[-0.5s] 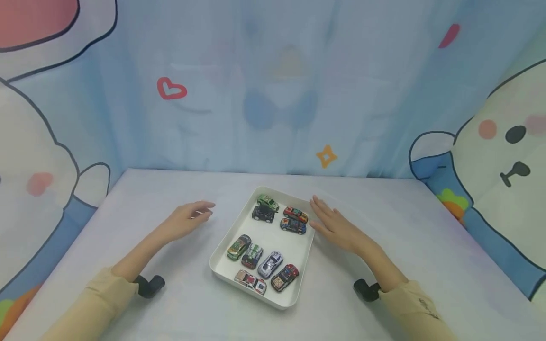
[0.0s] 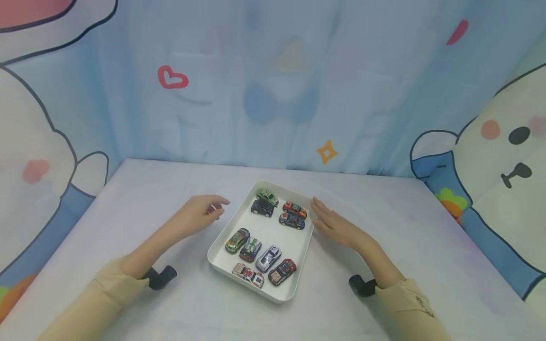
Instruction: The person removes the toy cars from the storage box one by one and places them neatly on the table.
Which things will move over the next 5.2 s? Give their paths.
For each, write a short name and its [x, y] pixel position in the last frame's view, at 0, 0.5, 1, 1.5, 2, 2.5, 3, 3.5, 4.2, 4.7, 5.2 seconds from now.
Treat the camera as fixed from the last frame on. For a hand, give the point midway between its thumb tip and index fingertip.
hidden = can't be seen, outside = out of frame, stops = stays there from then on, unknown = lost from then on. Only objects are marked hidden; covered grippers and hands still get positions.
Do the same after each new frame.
olive green toy car: [237, 241] [237, 241] [240, 242] [241, 243] [242, 244] [223, 209] [216, 218] stops
green and white toy car: [250, 249] [250, 249] [250, 249] [250, 249] [250, 249] [250, 249] [250, 249] [250, 249] [250, 249] [257, 252] [245, 227]
left hand: [243, 207] [263, 228] [256, 237] [257, 240] [253, 246] [239, 211] [233, 219] [231, 223] [268, 241] [271, 253] [258, 230]

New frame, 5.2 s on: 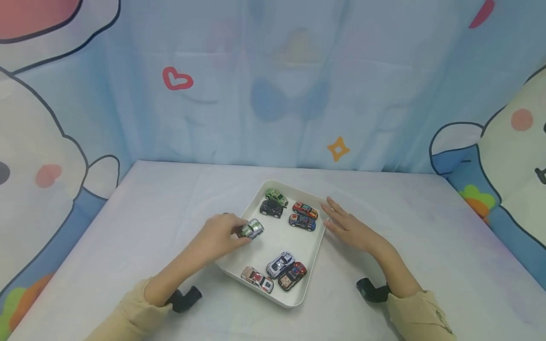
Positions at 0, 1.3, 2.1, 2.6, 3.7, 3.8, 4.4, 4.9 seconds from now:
green and white toy car: [251, 230] [202, 219] stops
white and red toy car: [258, 279] [258, 279] [258, 279] [262, 281] [230, 226] [209, 215] [189, 210] [188, 211]
left hand: [265, 232] [218, 220] [233, 214] [275, 272] [238, 230] [222, 218] [201, 211] [199, 211]

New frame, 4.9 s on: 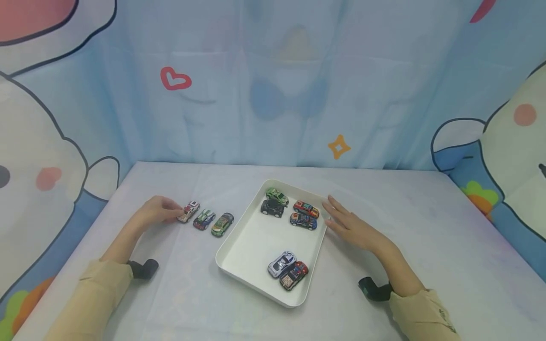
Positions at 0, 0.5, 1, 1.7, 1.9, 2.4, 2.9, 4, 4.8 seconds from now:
white and blue toy car: [282, 264] [282, 264] [282, 264] [284, 262] [285, 260] [208, 203] [175, 203] stops
left hand: [200, 211] [208, 198] [288, 246] [301, 259] [298, 255] [224, 200] [189, 199] [188, 204] [188, 197]

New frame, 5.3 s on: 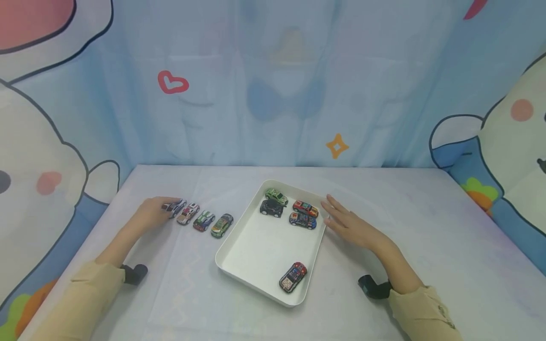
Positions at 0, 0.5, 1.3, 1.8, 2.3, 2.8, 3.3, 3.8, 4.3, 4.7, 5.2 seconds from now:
red and black toy car: [293, 278] [293, 278] [294, 277] [298, 276] [256, 239] [200, 249] [203, 253] [204, 253] [203, 259] stops
left hand: [194, 205] [190, 191] [307, 273] [311, 274] [267, 240] [213, 247] [215, 252] [213, 254] [218, 223] [280, 189] [290, 208]

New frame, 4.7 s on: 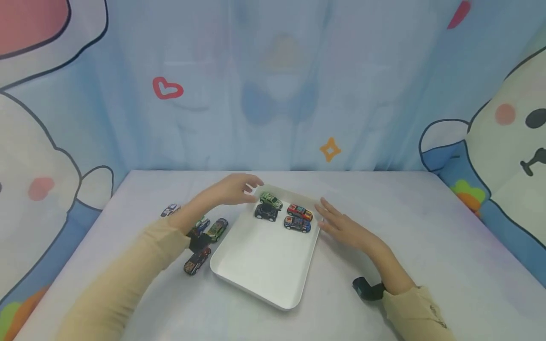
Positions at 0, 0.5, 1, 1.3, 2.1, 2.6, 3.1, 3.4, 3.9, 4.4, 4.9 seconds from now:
black toy car: [266, 212] [270, 214] [270, 218] [269, 223] [195, 223] [179, 241] stops
left hand: [275, 193] [285, 211] [288, 211] [284, 221] [218, 225] [198, 238] [198, 241] [198, 242] [197, 240] [226, 203] [310, 213]

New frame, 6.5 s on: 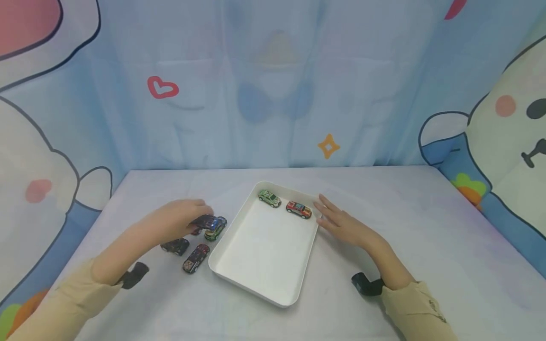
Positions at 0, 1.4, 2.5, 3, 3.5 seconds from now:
dark blue toy car: [206, 223] [149, 235] stops
orange-red toy car: [299, 209] [299, 209] [299, 209] [303, 213] [302, 220]
left hand: [223, 221] [171, 230] [283, 192] [318, 212] [317, 218]

